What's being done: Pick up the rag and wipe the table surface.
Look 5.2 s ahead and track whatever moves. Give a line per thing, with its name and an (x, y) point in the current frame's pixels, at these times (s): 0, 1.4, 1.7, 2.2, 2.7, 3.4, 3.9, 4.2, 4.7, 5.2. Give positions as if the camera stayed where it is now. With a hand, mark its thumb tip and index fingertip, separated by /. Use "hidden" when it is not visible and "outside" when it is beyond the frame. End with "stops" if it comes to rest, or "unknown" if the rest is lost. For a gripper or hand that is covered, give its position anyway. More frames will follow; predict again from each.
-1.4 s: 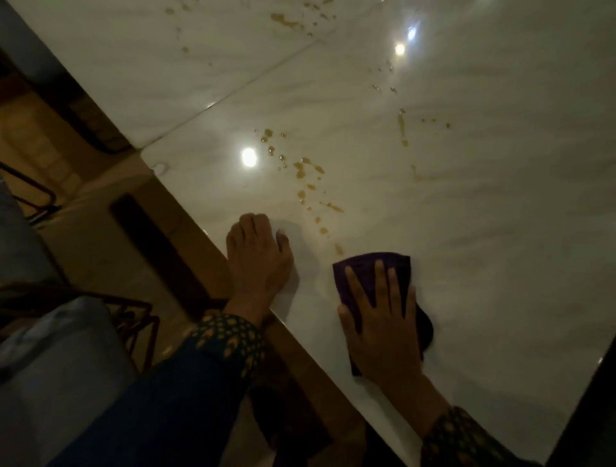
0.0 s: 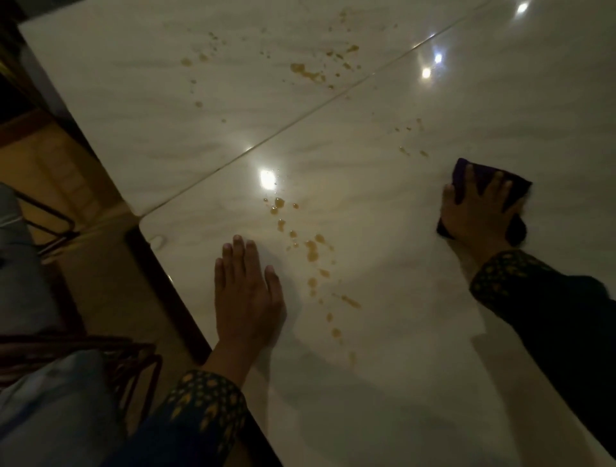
purple rag: (484, 202) (371, 140) (407, 107) (349, 186) (455, 251) (433, 164) (437, 189) (307, 191) (298, 188) (392, 248)
left hand: (268, 268)/(246, 241) (233, 179)/(235, 167) (233, 176)/(238, 166) (232, 179)/(236, 166) (233, 209)/(230, 189) (234, 210)/(233, 189) (233, 209)/(234, 187) (231, 214)/(233, 190) (219, 212)/(224, 186) (220, 210)/(229, 197)
right hand: (448, 190)/(471, 171) (346, 136)/(350, 114) (375, 99)/(393, 81) (318, 192)/(320, 164) (424, 241)/(438, 215) (401, 159)/(413, 137) (406, 179)/(419, 156) (279, 195)/(281, 168) (272, 182)/(284, 157) (374, 233)/(392, 210)

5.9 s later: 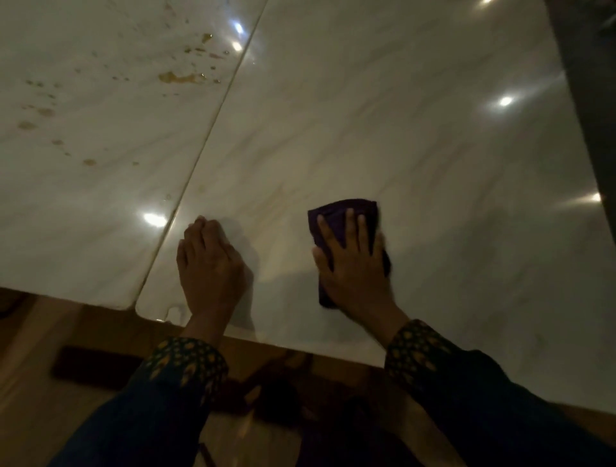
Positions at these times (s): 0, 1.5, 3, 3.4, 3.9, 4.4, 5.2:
purple rag: (347, 250) (238, 212) (125, 129) (185, 136) (252, 80) (223, 58) (199, 113)
left hand: (220, 242)/(212, 228) (4, 200)/outside (4, 202)/(6, 191) (21, 161)/(24, 161) (132, 105)/(126, 91) (135, 107)/(128, 93) (122, 108)/(125, 93)
right hand: (319, 252)/(326, 218) (211, 210)/(229, 181) (93, 135)/(103, 112) (165, 137)/(171, 114) (234, 76)/(250, 61) (194, 43)/(210, 29) (179, 111)/(179, 91)

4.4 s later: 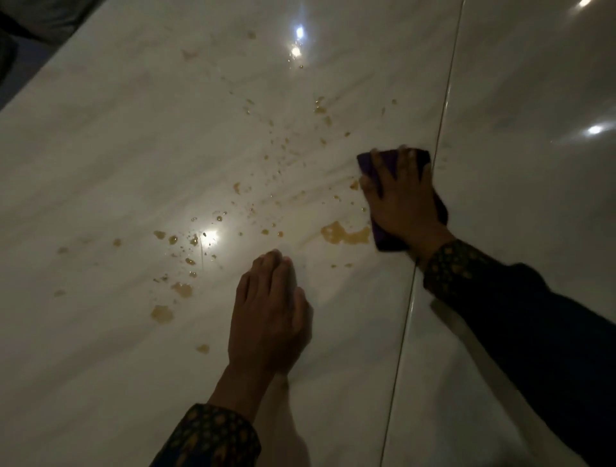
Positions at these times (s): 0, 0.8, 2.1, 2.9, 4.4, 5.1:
purple rag: (400, 197) (392, 315) (278, 368) (97, 378) outside (85, 352)
left hand: (299, 293)/(285, 263) (280, 291)/(281, 262) (59, 385)/(60, 358) outside outside (107, 162)/(135, 158)
right hand: (367, 179)/(382, 152) (360, 305)/(354, 266) (239, 348)/(256, 302) (61, 349)/(104, 311) outside/(8, 352) (101, 309)/(140, 317)

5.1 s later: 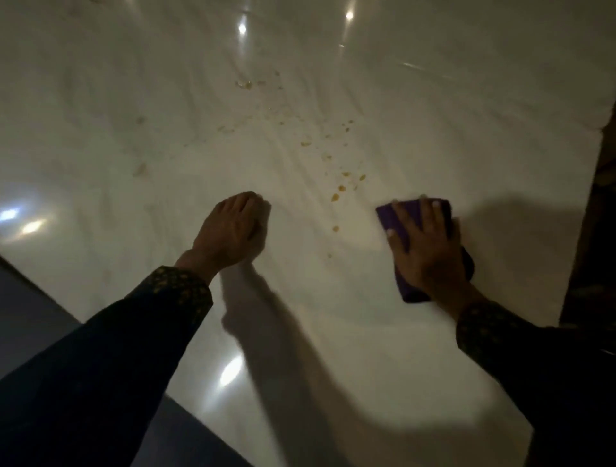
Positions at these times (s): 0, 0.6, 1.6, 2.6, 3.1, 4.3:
purple rag: (424, 247) (382, 217) (347, 172) (344, 175) (267, 191) (310, 110)
left hand: (259, 222)/(257, 209) (247, 191)/(247, 176) (245, 187)/(243, 173) (244, 190)/(244, 174) (201, 150)/(207, 136) (207, 83)/(196, 57)
right hand: (393, 234)/(402, 208) (355, 201)/(371, 179) (320, 159)/(337, 140) (322, 159)/(341, 141) (245, 179)/(263, 162) (290, 97)/(306, 90)

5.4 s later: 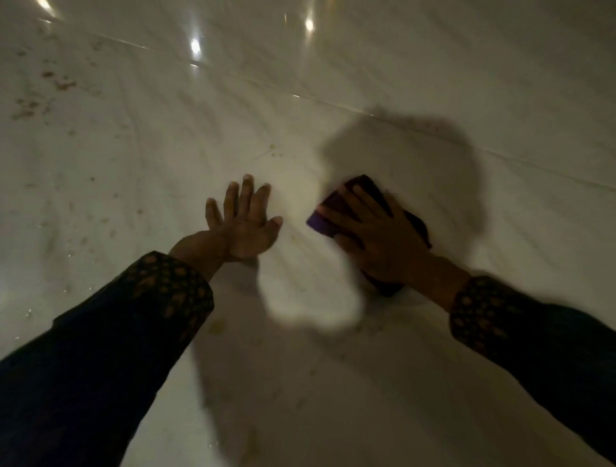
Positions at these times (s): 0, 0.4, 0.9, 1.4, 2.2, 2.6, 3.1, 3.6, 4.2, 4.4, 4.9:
purple rag: (369, 232) (369, 390) (352, 385) (355, 389) (268, 430) (254, 435) outside (207, 362) (181, 306) (96, 389) (27, 348)
left hand: (277, 218)/(264, 182) (273, 222)/(263, 201) outside/(48, 447) outside outside outside outside outside outside outside outside
right hand: (337, 234)/(324, 207) (332, 394)/(319, 351) (301, 391)/(306, 337) (303, 384)/(323, 327) (215, 435)/(225, 374) (220, 434)/(218, 384) outside/(96, 433) (164, 353)/(191, 307) (137, 299)/(166, 256) (55, 396)/(70, 343) outside

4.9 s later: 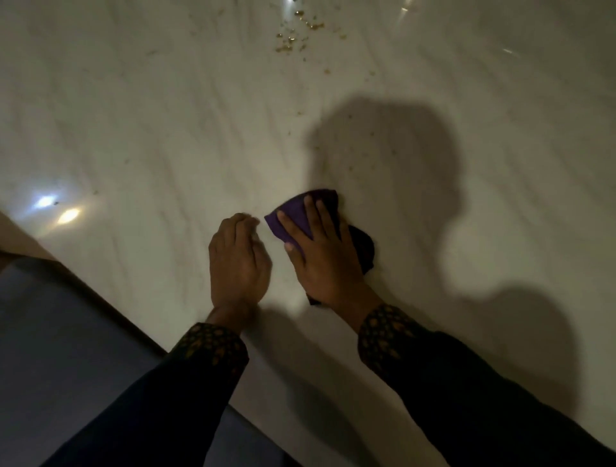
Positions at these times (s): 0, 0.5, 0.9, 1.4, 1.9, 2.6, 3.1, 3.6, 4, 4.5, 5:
purple rag: (320, 243) (366, 233) (321, 256) (455, 254) (559, 167) (536, 168) (491, 257) (465, 192) (478, 193) (322, 215) (309, 175)
left hand: (251, 237)/(256, 226) (202, 254)/(195, 235) (203, 259)/(194, 237) (267, 216)/(263, 207) (396, 209)/(397, 188) (394, 206)/(397, 189) (395, 206)/(397, 189) (391, 212)/(395, 193) (248, 135)/(245, 122) (230, 129)/(236, 115) (232, 129)/(235, 114)
right hand: (292, 244)/(289, 211) (333, 235)/(333, 205) (297, 264)/(284, 235) (428, 248)/(431, 218) (533, 153)/(553, 131) (511, 158)/(521, 135) (465, 252)/(466, 222) (434, 183)/(448, 160) (449, 173)/(478, 159) (298, 208)/(306, 184) (286, 171)/(297, 145)

